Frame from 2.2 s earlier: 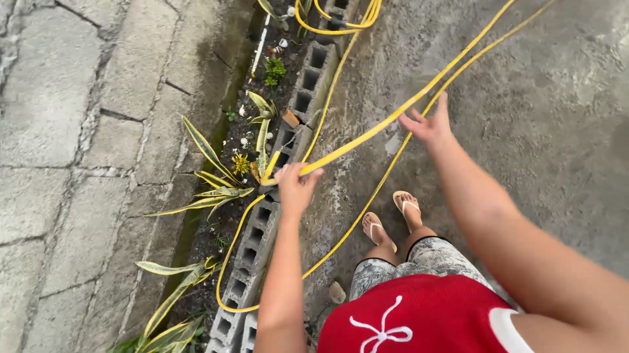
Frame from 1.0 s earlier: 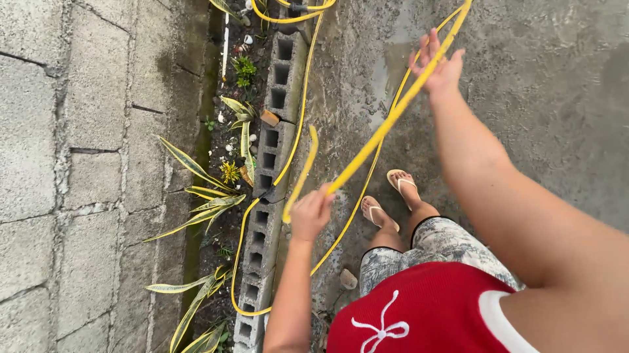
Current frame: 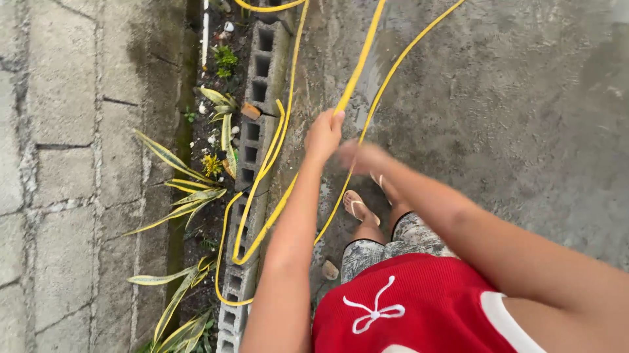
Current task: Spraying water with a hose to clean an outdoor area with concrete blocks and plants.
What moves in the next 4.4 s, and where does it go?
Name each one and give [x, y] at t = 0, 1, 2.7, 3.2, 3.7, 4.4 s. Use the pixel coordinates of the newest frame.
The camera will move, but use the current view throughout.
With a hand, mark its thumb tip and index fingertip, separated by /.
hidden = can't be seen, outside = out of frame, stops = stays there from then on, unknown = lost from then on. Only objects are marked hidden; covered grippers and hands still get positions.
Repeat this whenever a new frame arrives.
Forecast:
yellow garden hose: [344, 103] [281, 164] [353, 167] [381, 174] [297, 119] [296, 155]
left hand: [340, 114]/[336, 119] [296, 89]/[294, 99] [172, 141]/[173, 138] [207, 136]/[208, 137] [351, 95]/[349, 81] [341, 139]/[339, 132]
right hand: [343, 148]/[341, 152] [305, 203]/[302, 190] unknown

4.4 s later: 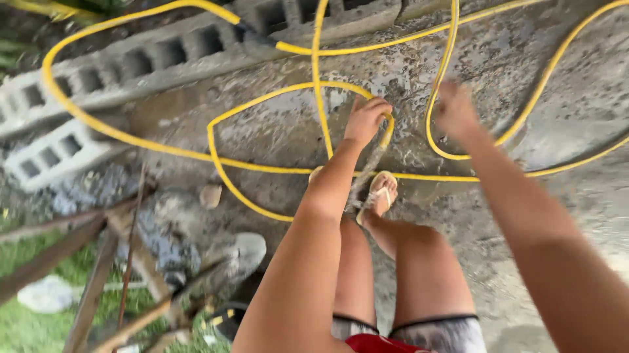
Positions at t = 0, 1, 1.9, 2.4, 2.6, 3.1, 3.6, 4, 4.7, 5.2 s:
yellow garden hose: [334, 85] [174, 176] [148, 220] [119, 207] [47, 196] [124, 190] [80, 213] [92, 214] [115, 211] [119, 209]
left hand: [382, 118]/[390, 113] [83, 169]/[93, 155] [171, 253]/[175, 249] [49, 185]/[76, 172] [46, 207]/[48, 197] [109, 241]/[93, 235] [67, 239]/[42, 239] [84, 240]/[63, 239] [106, 239]/[87, 235] [110, 238]/[96, 233]
right hand: [443, 109]/[434, 84] [186, 196]/[193, 187] unknown

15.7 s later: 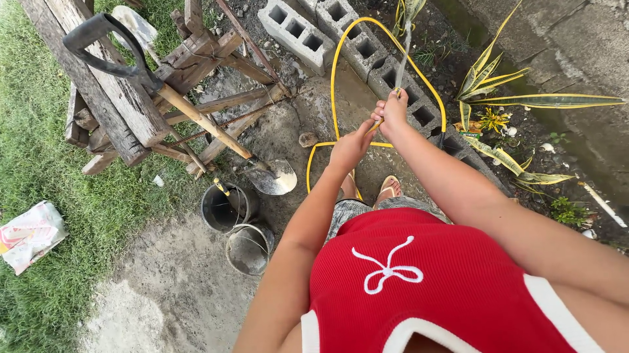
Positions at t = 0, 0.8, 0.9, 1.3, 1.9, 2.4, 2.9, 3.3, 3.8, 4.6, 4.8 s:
right hand: [395, 91]/[392, 90] [393, 91]/[391, 90] [393, 91]/[391, 90] [393, 91]/[391, 89] [392, 91]/[392, 87] [392, 91]/[391, 88] [392, 91]/[391, 87] [388, 89]/[387, 85] [378, 87]/[376, 81] stops

